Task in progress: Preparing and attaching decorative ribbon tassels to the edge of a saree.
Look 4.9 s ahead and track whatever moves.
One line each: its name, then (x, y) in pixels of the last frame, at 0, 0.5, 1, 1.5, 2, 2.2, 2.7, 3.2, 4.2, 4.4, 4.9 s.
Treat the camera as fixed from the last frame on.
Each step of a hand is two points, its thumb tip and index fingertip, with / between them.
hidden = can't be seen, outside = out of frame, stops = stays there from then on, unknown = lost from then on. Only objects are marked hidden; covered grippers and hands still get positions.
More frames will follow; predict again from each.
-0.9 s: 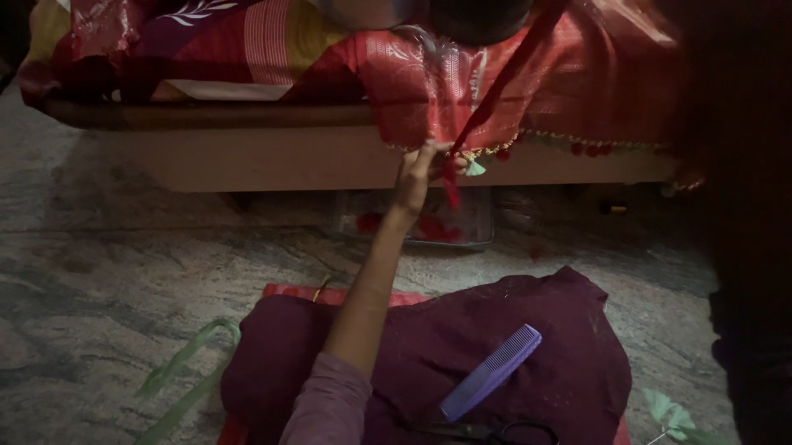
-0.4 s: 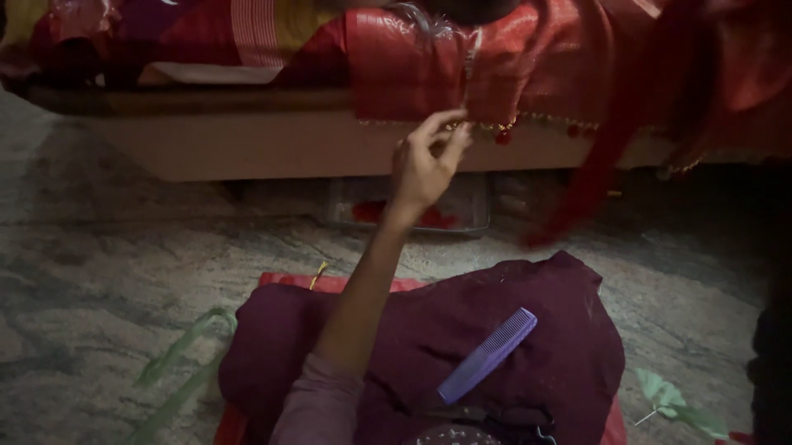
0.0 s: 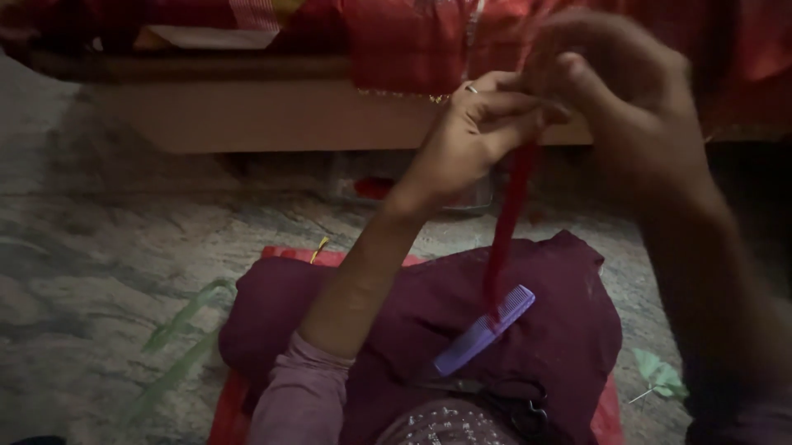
red silk thread bundle: (514, 198) (590, 178) (549, 295) (513, 295) (516, 291) (501, 291) (500, 301) (502, 296) (515, 294) stops
purple plastic comb: (484, 331) (480, 350) (481, 382) (586, 272) (585, 241) (583, 253) (507, 279) (562, 251) (608, 254) (495, 279) (481, 296)
left hand: (542, 118)/(560, 112) (679, 98)/(701, 89) (487, 280)/(501, 278) (450, 288)/(455, 282) (445, 293)/(449, 289) (430, 296)/(434, 293) (423, 306)/(424, 304) (431, 305)/(427, 309) stops
right hand: (569, 72)/(551, 53) (487, 349)/(483, 335) (539, 374)/(531, 381) (585, 314)/(593, 301) (589, 290)/(595, 268) (603, 304)/(609, 286) (570, 311)/(561, 282) (576, 303)/(582, 275) (593, 294)/(610, 275) (552, 317)/(540, 301) (539, 324)/(522, 301)

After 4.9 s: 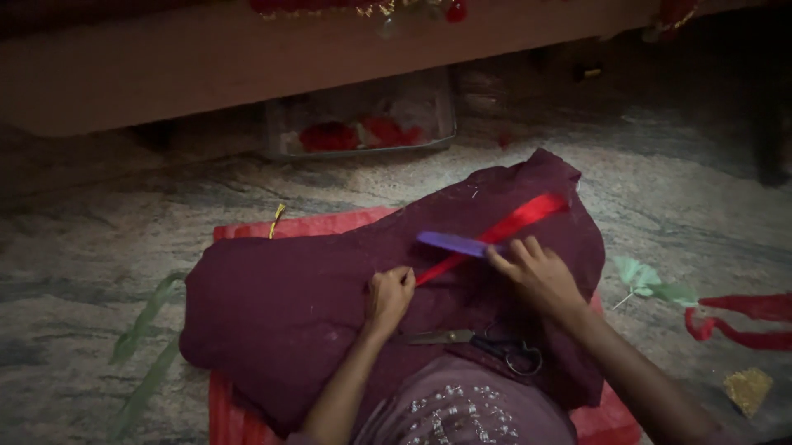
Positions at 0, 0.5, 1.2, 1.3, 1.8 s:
purple plastic comb: (460, 246) (518, 206) (496, 255) (545, 226) (494, 251)
right hand: (523, 262)/(503, 243) (564, 244)/(551, 220) (565, 281)/(548, 248) (585, 274)/(575, 244) (563, 272)/(555, 249)

